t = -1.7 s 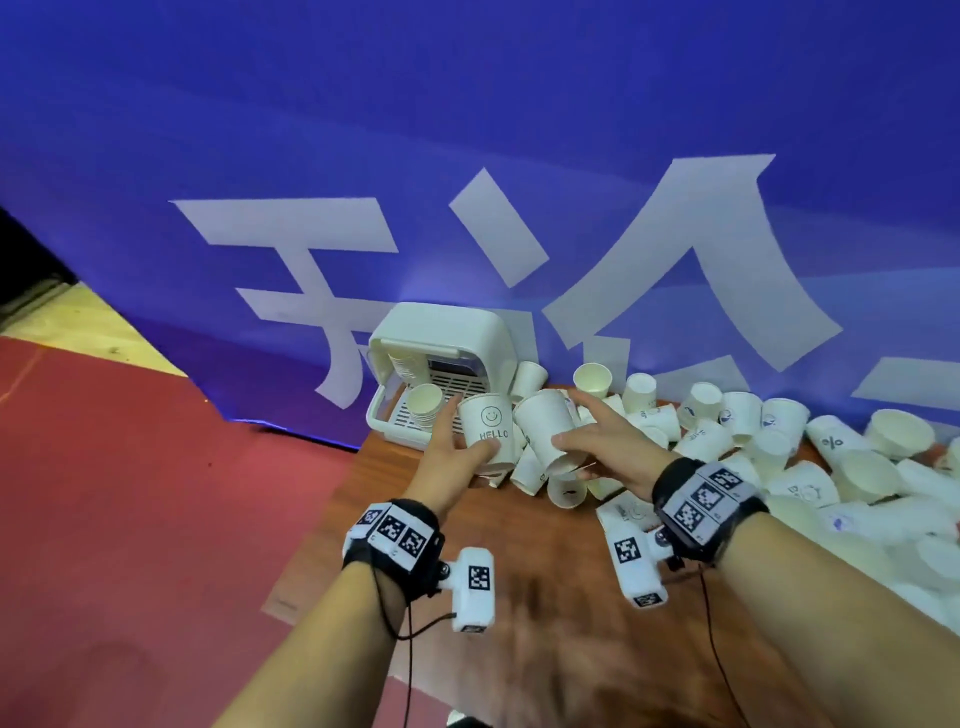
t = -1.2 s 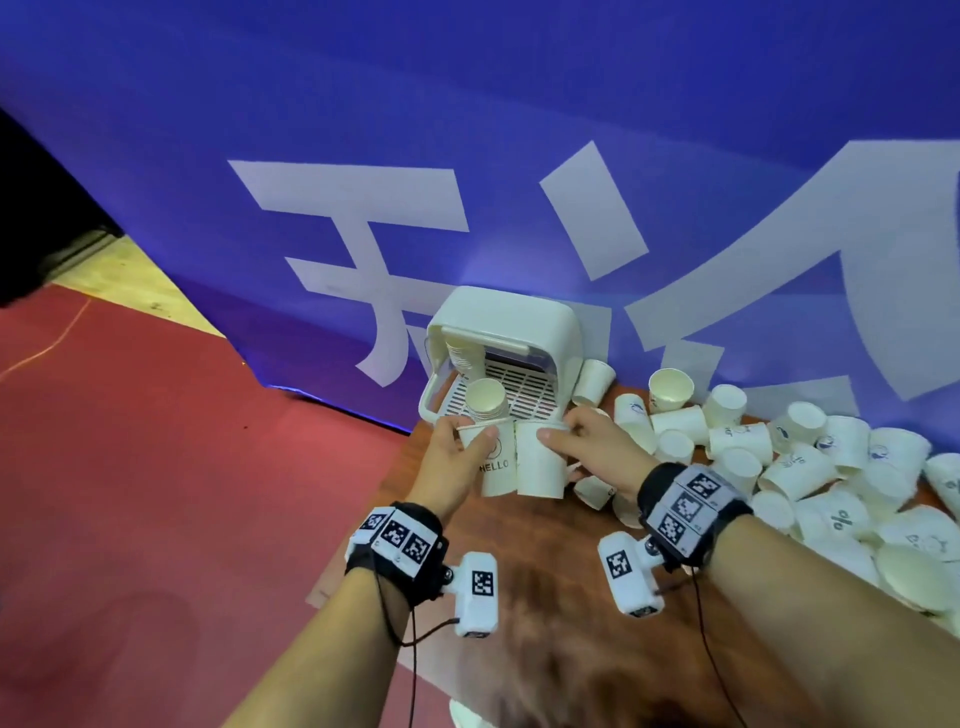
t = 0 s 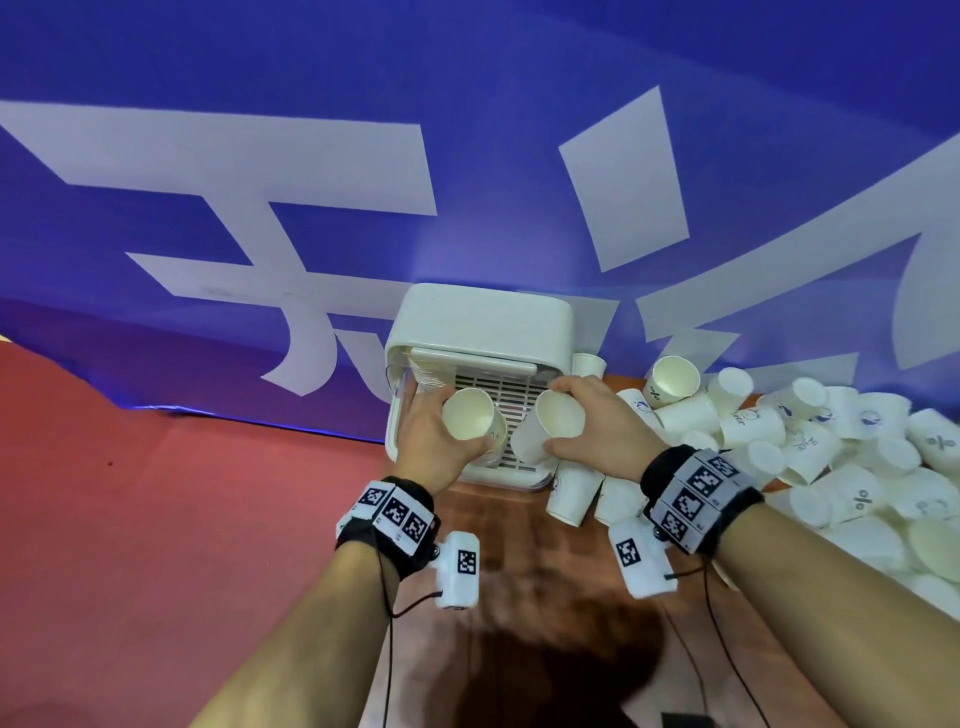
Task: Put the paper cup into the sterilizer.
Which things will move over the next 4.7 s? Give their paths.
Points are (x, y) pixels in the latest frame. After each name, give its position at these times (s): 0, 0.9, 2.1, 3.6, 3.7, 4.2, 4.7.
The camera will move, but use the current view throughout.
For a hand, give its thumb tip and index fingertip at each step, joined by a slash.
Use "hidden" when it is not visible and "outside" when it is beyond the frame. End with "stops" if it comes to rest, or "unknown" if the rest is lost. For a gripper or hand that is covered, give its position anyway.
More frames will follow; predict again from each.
white paper cup: (547, 425) (537, 407) (481, 429) (470, 381) stops
stack of white paper cups: (494, 444) hidden (472, 445) (473, 393) stops
left hand: (499, 441)/(462, 397) (509, 453)/(470, 401) (447, 462)/(436, 428) (478, 403)/(462, 382) (477, 405)/(464, 381) (464, 431)/(462, 410) (602, 480)/(605, 457)
right hand: (544, 443)/(548, 385) (535, 434)/(541, 370) (471, 451)/(474, 395) (470, 402)/(477, 390) (470, 406)/(473, 385) (504, 427)/(504, 410) (672, 486)/(656, 469)

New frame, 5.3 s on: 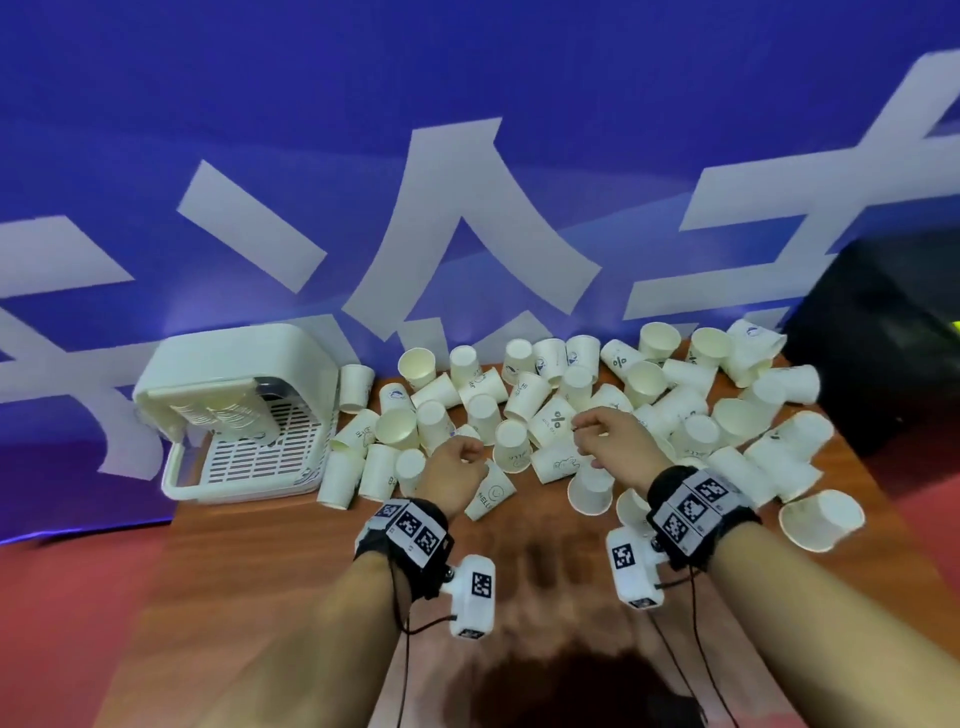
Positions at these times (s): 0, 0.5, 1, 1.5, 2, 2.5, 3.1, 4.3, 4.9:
white paper cup with dark print: (591, 488) (591, 488) (591, 488) (591, 488) (600, 491) (611, 482) (439, 440) (255, 470) (198, 443)
white paper cup with blue logo: (634, 510) (634, 510) (635, 507) (646, 511) (714, 489) (697, 464) (502, 417) (291, 447) (272, 432)
left hand: (482, 463)/(485, 449) (572, 476)/(571, 457) (558, 491)/(556, 468) (585, 485)/(574, 460) (609, 497)/(604, 464) (616, 479)/(604, 447) (423, 448)/(411, 460) (237, 453)/(211, 451) (198, 457)/(185, 422)
right hand: (580, 437)/(570, 425) (667, 506)/(666, 467) (635, 505)/(653, 480) (664, 493)/(684, 479) (768, 488)/(758, 481) (729, 482)/(736, 465) (523, 435)/(523, 413) (260, 431)/(283, 421) (251, 442)/(250, 395)

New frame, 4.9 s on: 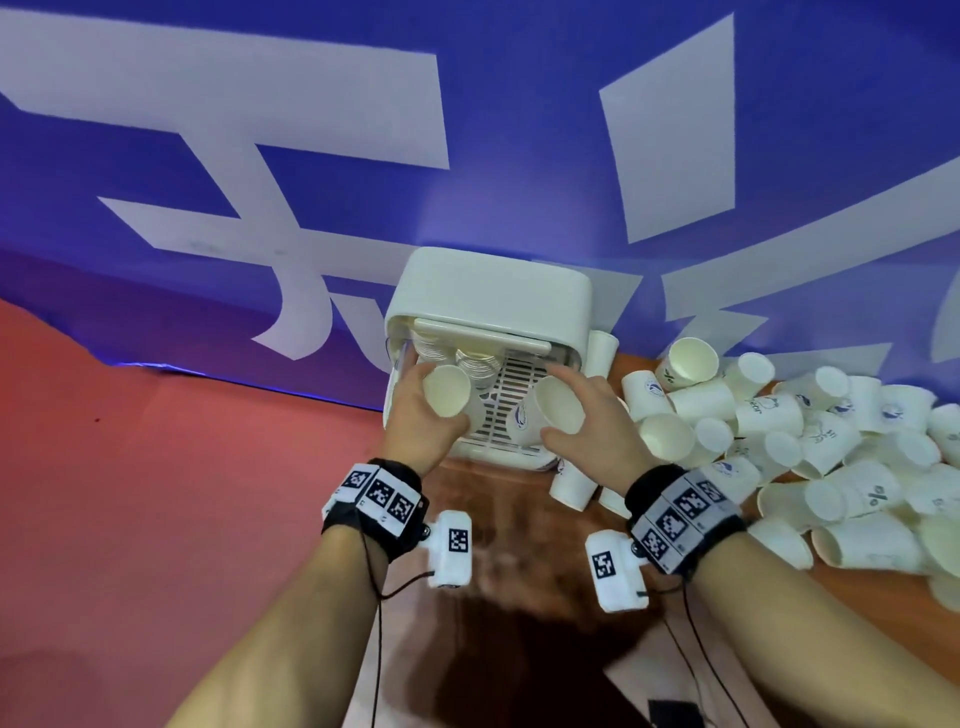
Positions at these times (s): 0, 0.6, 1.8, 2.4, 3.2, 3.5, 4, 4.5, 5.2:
white paper cup with dark print: (451, 395) (471, 405) hidden hidden hidden hidden hidden hidden hidden
white paper cup with blue logo: (543, 410) (541, 417) (466, 408) (469, 413) stops
white paper cup: (573, 485) (573, 485) (573, 485) (573, 485) (573, 485) (573, 485) (592, 467) (591, 465) (582, 488)
left hand: (473, 425)/(454, 371) (487, 430)/(463, 380) (408, 441)/(398, 408) (399, 441)/(386, 415) (551, 462)/(542, 427) (606, 492)/(597, 454) (598, 506)/(600, 441) (595, 499)/(600, 437) (603, 510)/(578, 484)
right hand: (544, 430)/(548, 366) (542, 438)/(544, 380) (463, 427)/(464, 373) (462, 435)/(469, 385) (624, 456)/(620, 420) (703, 490)/(699, 454) (736, 515)/(733, 483) (724, 511)/(719, 477) (694, 506)/(685, 474)

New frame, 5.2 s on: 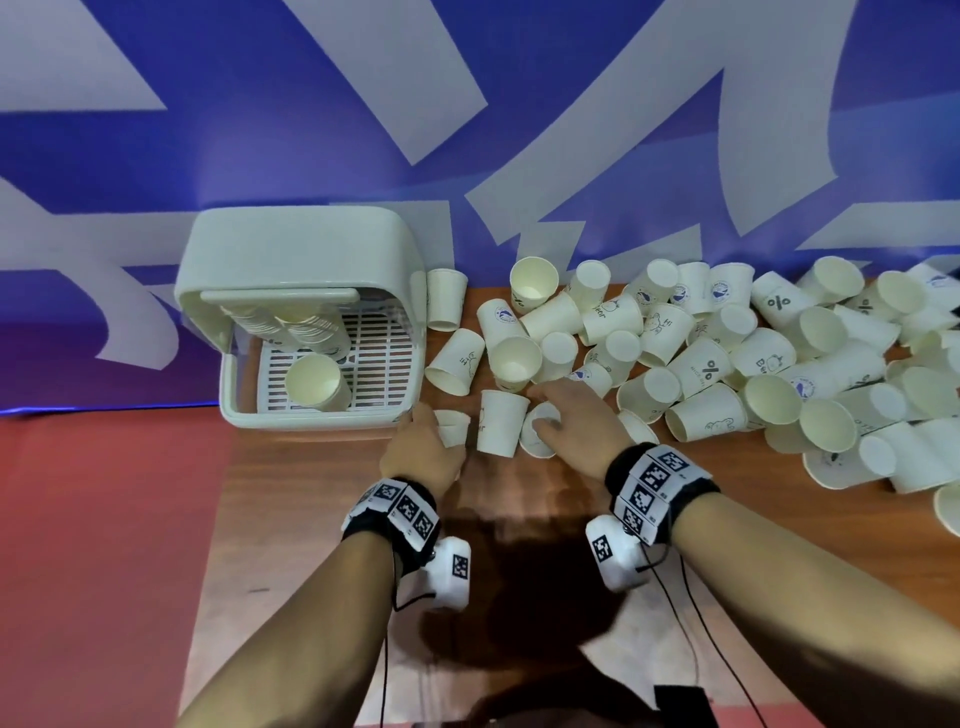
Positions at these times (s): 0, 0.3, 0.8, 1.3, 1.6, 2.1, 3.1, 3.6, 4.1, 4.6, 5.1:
white paper cup: (449, 429) (426, 441) (382, 454) (332, 431) (277, 430) (249, 414) (308, 376) (312, 379) (302, 378) (279, 387) hidden
white paper cup with cartoon and lettering: (501, 422) (498, 425) (483, 427) (430, 392) (379, 377) (355, 376) (371, 371) (366, 371) (348, 366) (314, 372) (311, 381)
left hand: (461, 445)/(435, 426) (443, 458)/(409, 412) (396, 476)/(354, 426) (364, 442)/(310, 392) (311, 437)/(261, 395) (269, 421)/(223, 388) (337, 396)/(297, 354) (335, 402)/(300, 357) (337, 403)/(293, 350) (230, 417)/(216, 395) (195, 431)/(178, 413)
right hand: (538, 419)/(530, 391) (501, 421)/(496, 405) (489, 417)/(478, 413) (437, 370)/(434, 367) (388, 364)/(385, 364) (359, 379)/(370, 362) (374, 396)/(347, 338) (368, 394)/(354, 328) (351, 392)/(340, 324) (304, 398)/(301, 332) (300, 403)/(296, 346)

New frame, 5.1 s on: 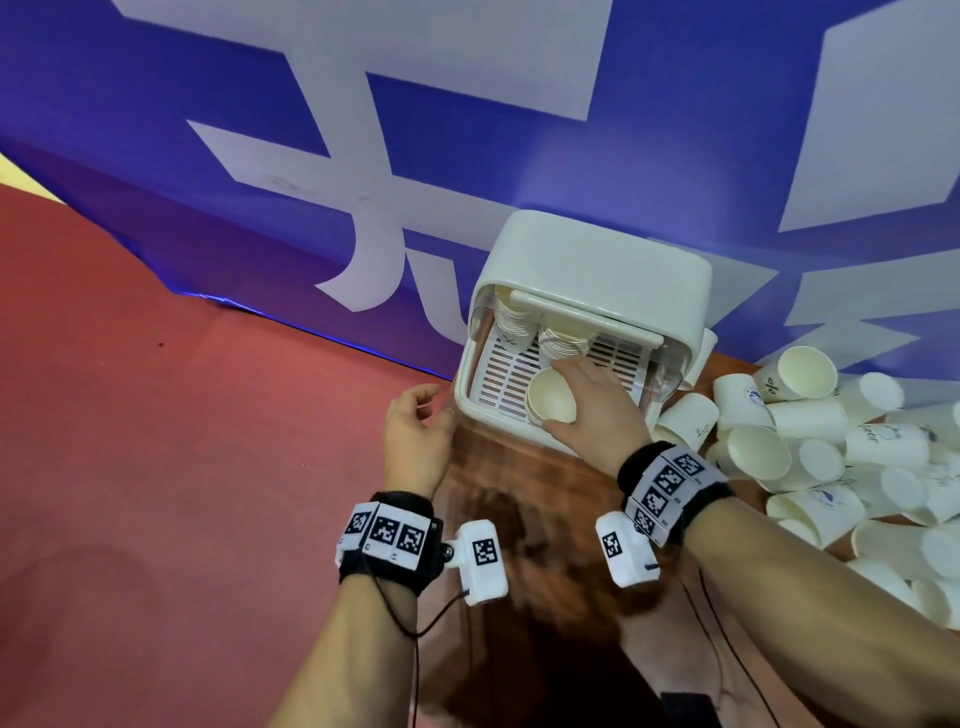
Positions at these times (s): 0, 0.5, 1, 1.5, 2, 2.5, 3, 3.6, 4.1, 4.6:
white paper cup with HELLO smiley: hidden hidden hidden (848, 593) (848, 593) (849, 594) (902, 601) outside outside (952, 598)
white paper cup with blue logo: hidden hidden hidden (773, 543) (773, 543) (773, 543) (773, 544) (745, 534) (774, 527) (845, 527)
left hand: (447, 410)/(438, 388) (445, 418)/(436, 394) (552, 435)/(547, 407) (813, 522)/(826, 504) (869, 603)/(864, 571) (810, 610)/(795, 569) (841, 587)/(800, 539) (809, 568)/(793, 509) (851, 580)/(819, 540) outside/(891, 564)
right hand: (544, 419)/(554, 361) (544, 419)/(558, 358) (655, 454)/(658, 411) (948, 577)/(948, 539) outside/(957, 606) (923, 630)/(910, 595) outside outside outside outside

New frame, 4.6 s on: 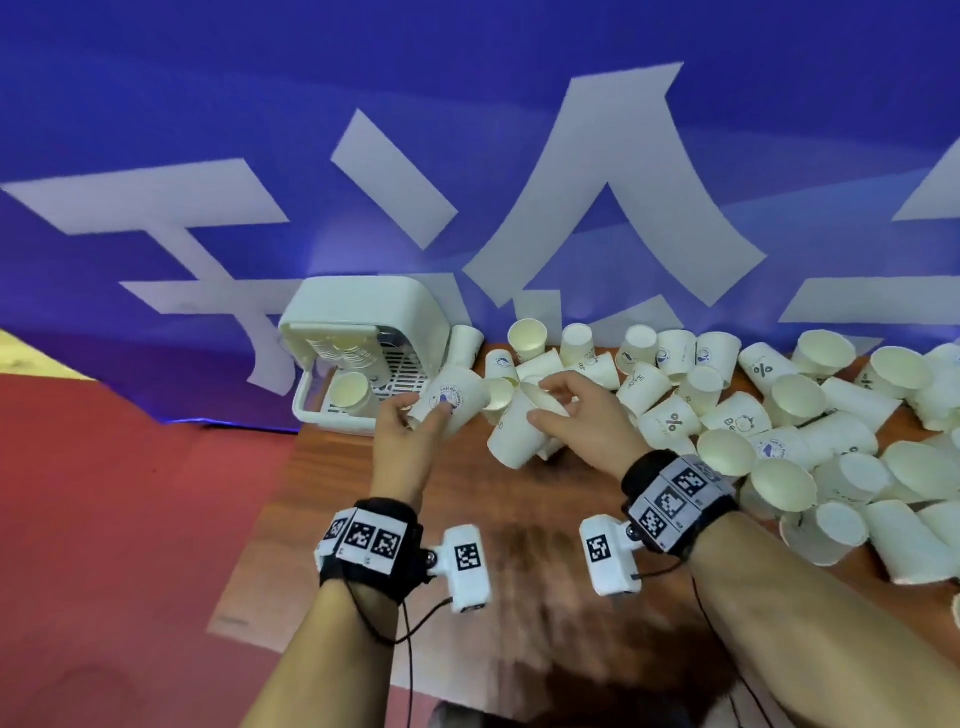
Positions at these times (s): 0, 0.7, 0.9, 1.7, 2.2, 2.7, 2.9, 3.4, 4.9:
white paper cup with HELLO smiley: (525, 426) (411, 416) (391, 407) (379, 368) (392, 375) (395, 377) (394, 376) (366, 374) (356, 393)
white paper cup with blue logo: (451, 399) (367, 421) (350, 418) (325, 377) (359, 392) (366, 403) (368, 405) (359, 397) hidden
left hand: (448, 401)/(424, 397) (357, 426)/(329, 381) (342, 410)/(319, 380) (318, 387)/(297, 347) (347, 394)/(334, 361) (359, 408)/(343, 372) (358, 407)/(345, 372) (348, 404)/(334, 373) (288, 404)/(290, 387)
right hand: (529, 414)/(538, 389) (393, 408)/(403, 374) (369, 400)/(380, 363) (352, 376)/(371, 335) (369, 380)/(391, 343) (374, 383)/(395, 347) (373, 383)/(395, 347) (342, 382)/(365, 344) (329, 404)/(343, 364)

